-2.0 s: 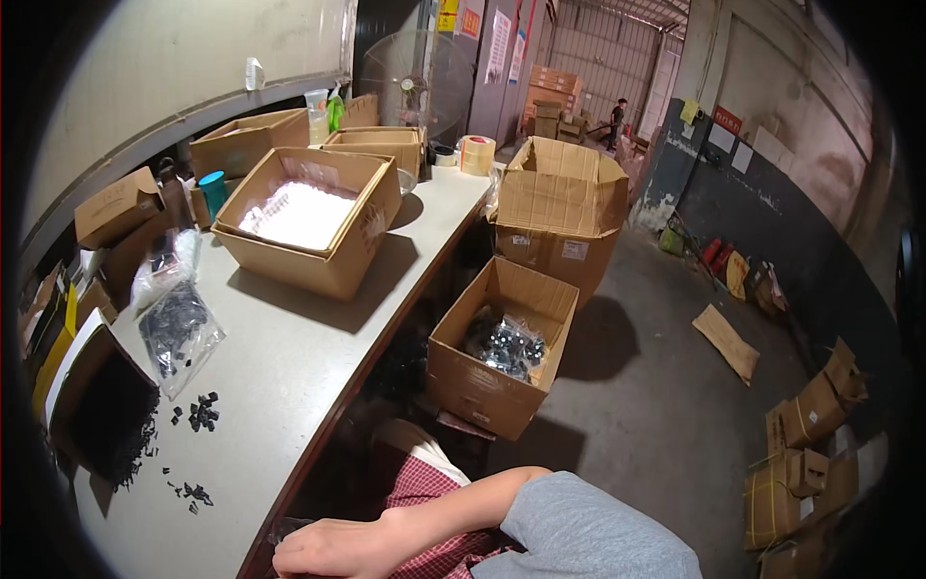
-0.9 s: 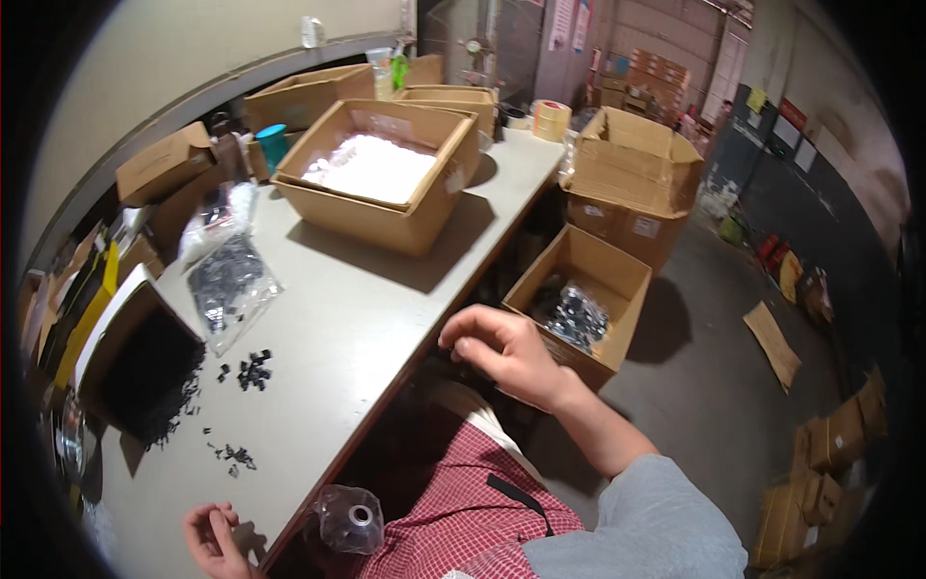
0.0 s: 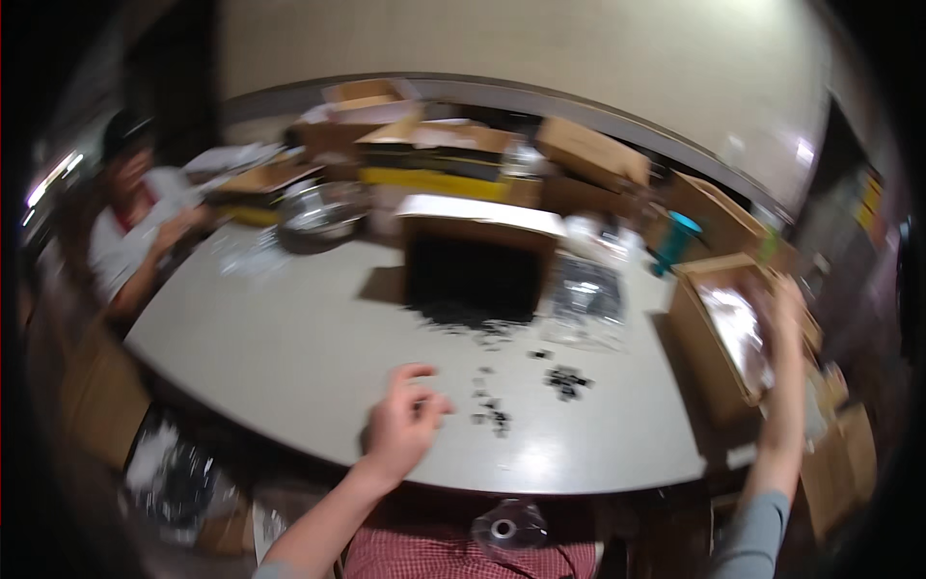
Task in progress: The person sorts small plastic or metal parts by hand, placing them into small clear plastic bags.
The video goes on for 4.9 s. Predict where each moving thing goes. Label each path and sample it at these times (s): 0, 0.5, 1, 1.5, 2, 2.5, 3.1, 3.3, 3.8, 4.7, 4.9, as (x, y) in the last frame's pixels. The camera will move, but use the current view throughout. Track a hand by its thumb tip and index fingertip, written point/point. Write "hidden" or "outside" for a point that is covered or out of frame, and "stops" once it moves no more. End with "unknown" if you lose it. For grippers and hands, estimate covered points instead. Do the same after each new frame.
small clear plastic bag: hidden hidden hidden (494, 477) (502, 536) (497, 531) (504, 550) (506, 541) (492, 536) (493, 540) (492, 549)
left hand: (424, 403)/(423, 395) (453, 394)/(454, 384) (455, 401)/(460, 396) (472, 475)/(484, 443) (505, 531)/(494, 516) (489, 511)/(494, 501) (510, 530)/(490, 529) (501, 531)/(502, 517) (488, 529)/(484, 508) (495, 544)/(468, 546) (501, 553)/(477, 555)
right hand: (730, 279)/(738, 278) (668, 249)/(665, 237) (675, 332)/(660, 322) (516, 451)/(477, 429) (510, 523)/(511, 476) (518, 531)/(516, 516) (512, 548)/(511, 542) (517, 533)/(515, 513) (498, 543)/(501, 526) (486, 549)/(496, 544) (480, 561)/(495, 555)

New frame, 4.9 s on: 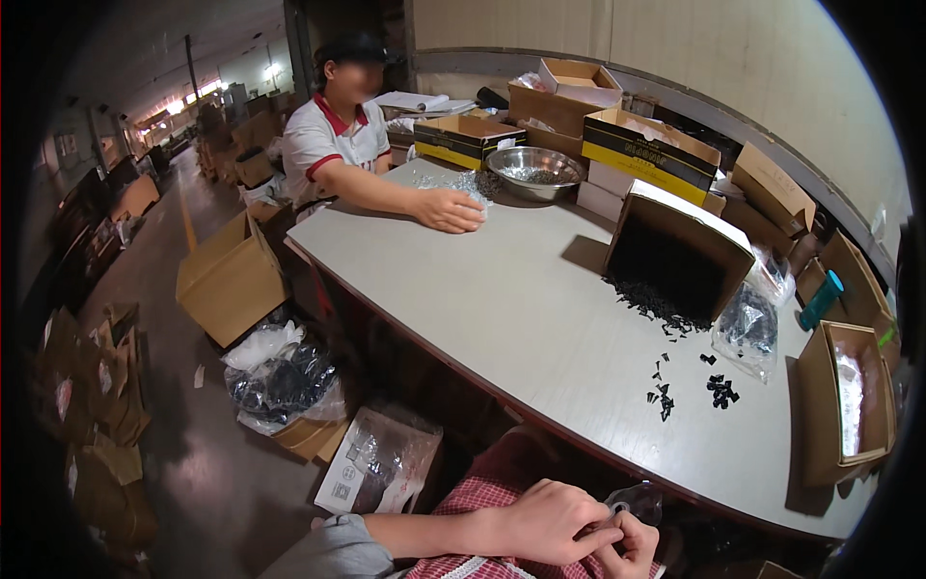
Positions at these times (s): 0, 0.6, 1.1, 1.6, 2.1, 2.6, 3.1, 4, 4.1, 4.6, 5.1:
small clear plastic bag: (605, 527) (602, 528) (597, 524) (611, 517) (614, 529) (616, 502) (617, 506) (608, 512) (608, 512) (603, 508) (600, 505)
left hand: (614, 532)/(588, 528) (598, 522)/(601, 514) (602, 511)/(603, 498) (605, 518)/(595, 510) (612, 530)/(596, 529) (604, 507)/(600, 502) (618, 495)/(607, 492) (612, 502)/(607, 495) (608, 501)/(605, 493) (597, 492)/(593, 486) (599, 496)/(587, 493)
right hand: (587, 534)/(602, 534) (586, 537)/(598, 545) (601, 523)/(607, 517) (595, 527)/(608, 531) (591, 537)/(601, 540) (611, 515)/(619, 503) (623, 508)/(629, 494) (613, 510)/(620, 491) (613, 510)/(618, 490) (601, 505)/(608, 482) (591, 515)/(604, 490)

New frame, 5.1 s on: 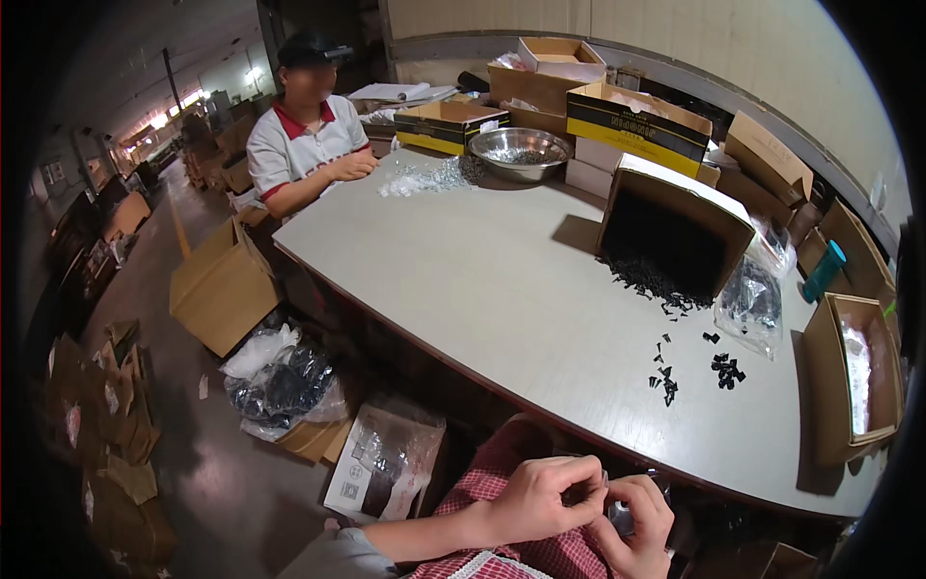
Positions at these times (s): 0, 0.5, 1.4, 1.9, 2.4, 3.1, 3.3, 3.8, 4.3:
small clear plastic bag: (605, 499) (608, 506) (605, 494) (596, 483) (590, 472) hidden hidden hidden hidden
bunch of black screws: (668, 386) (668, 386) (668, 386) (668, 386) (668, 386) (668, 386) (668, 386) (668, 386) (675, 411)
left hand: (604, 490)/(591, 487) (607, 506)/(596, 500) (598, 492)/(586, 492) (585, 451)/(601, 438) (554, 482)/(577, 424) (576, 536)/(581, 523) (601, 517)/(594, 503) (654, 532)/(659, 504) (634, 526)/(644, 494)
right hand: (597, 511)/(608, 485) (608, 511)/(612, 503) (589, 540)/(601, 509) (616, 512)/(617, 502) (597, 559)/(607, 510) (561, 565)/(564, 541) (637, 552)/(636, 527) (678, 447)/(675, 415) (702, 443)/(700, 398)

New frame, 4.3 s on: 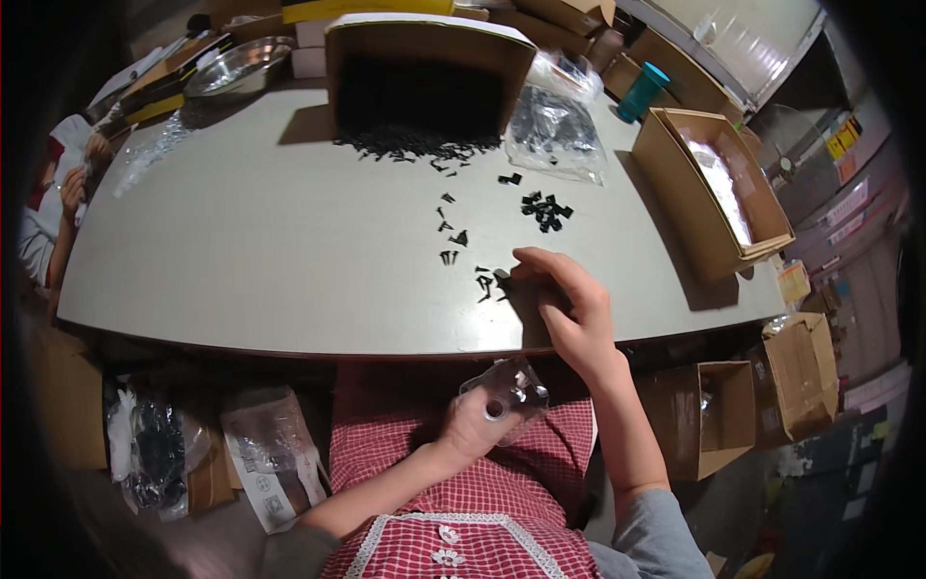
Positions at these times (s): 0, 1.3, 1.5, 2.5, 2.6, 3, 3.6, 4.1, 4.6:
right hand: (550, 303)/(522, 255) (520, 290)/(507, 273) (539, 295)/(529, 283) (549, 301)/(519, 271) (558, 313)/(534, 289) (551, 350)/(526, 329) (535, 330)/(504, 295) (547, 318)/(518, 287) (561, 379)/(529, 370)

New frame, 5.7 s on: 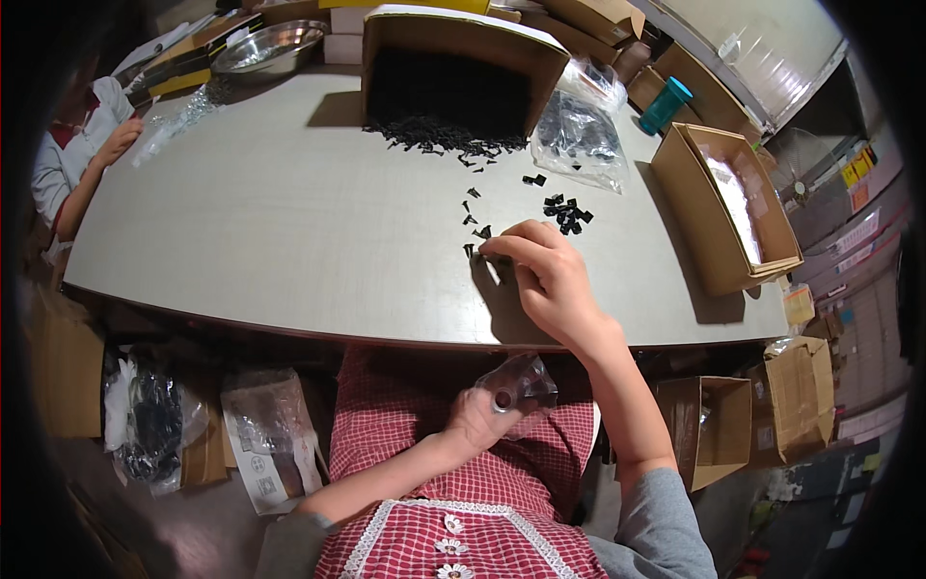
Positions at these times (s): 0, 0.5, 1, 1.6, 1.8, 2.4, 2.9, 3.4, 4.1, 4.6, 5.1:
few black screws: (475, 252) (474, 254) (481, 273) (473, 289) hidden hidden hidden hidden hidden hidden hidden
bunch of black square clips: hidden hidden hidden hidden hidden (570, 222) (557, 279) (553, 293) (543, 313) hidden hidden
left hand: (532, 407)/(521, 358) (533, 407)/(522, 358) (537, 406)/(528, 356) (539, 402)/(531, 362) (537, 404)/(530, 369) (535, 403)/(521, 395) (527, 405)/(509, 402) (523, 404)/(511, 391) (530, 401)/(517, 372) (525, 403)/(511, 397) (523, 399)/(508, 401)
right hand: (520, 266)/(490, 248) (524, 270)/(487, 247) (511, 288)/(486, 269) (511, 305)/(477, 281) (503, 308)/(467, 292) (595, 275)/(580, 244) (591, 287)/(575, 243) (588, 304)/(565, 279) (569, 329)/(539, 304) (573, 249)/(545, 211) (561, 241)/(527, 207)

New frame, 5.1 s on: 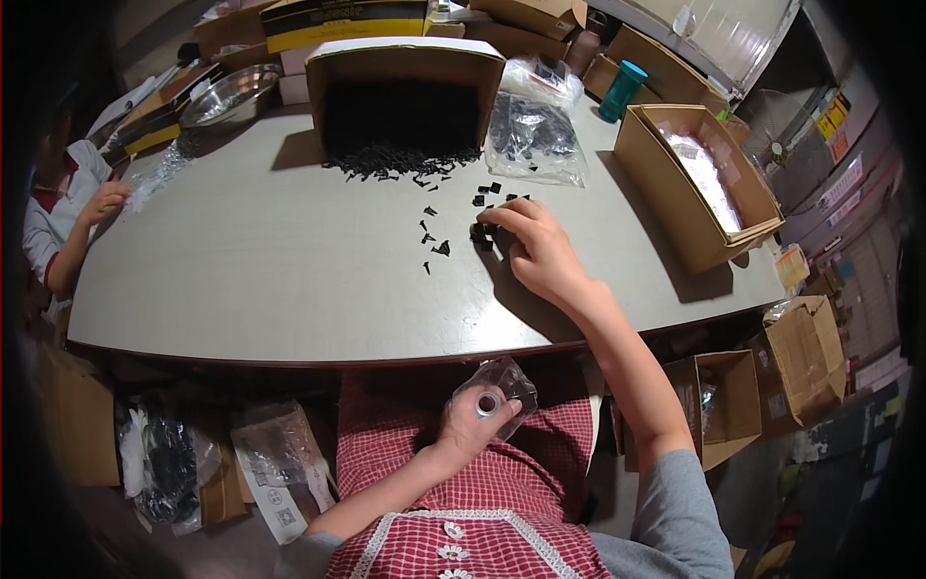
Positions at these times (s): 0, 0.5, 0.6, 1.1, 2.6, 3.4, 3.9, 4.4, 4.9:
small clear plastic bag: hidden hidden hidden hidden hidden hidden hidden (426, 441) (460, 440)
bunch of black square clips: (483, 236) (492, 283) (498, 323) hidden hidden hidden hidden hidden hidden
bunch of black square clips: (512, 198) (512, 198) (512, 198) (519, 202) (494, 297) (497, 347) hidden hidden hidden
left hand: (513, 404)/(500, 407) (518, 408)/(504, 391) (522, 407)/(507, 379) (518, 407)/(502, 408) (511, 402)/(498, 377) (511, 397)/(495, 367) (506, 393)/(503, 362) (472, 465)/(456, 432) (480, 464)/(466, 431)
right hand: (525, 245)/(486, 217) (523, 291)/(485, 277) (531, 326)/(493, 315) (545, 221)/(519, 194) (530, 302)/(487, 276) (527, 340)/(485, 332) (529, 434)/(494, 400) (518, 467)/(487, 441) (488, 466)/(480, 441)

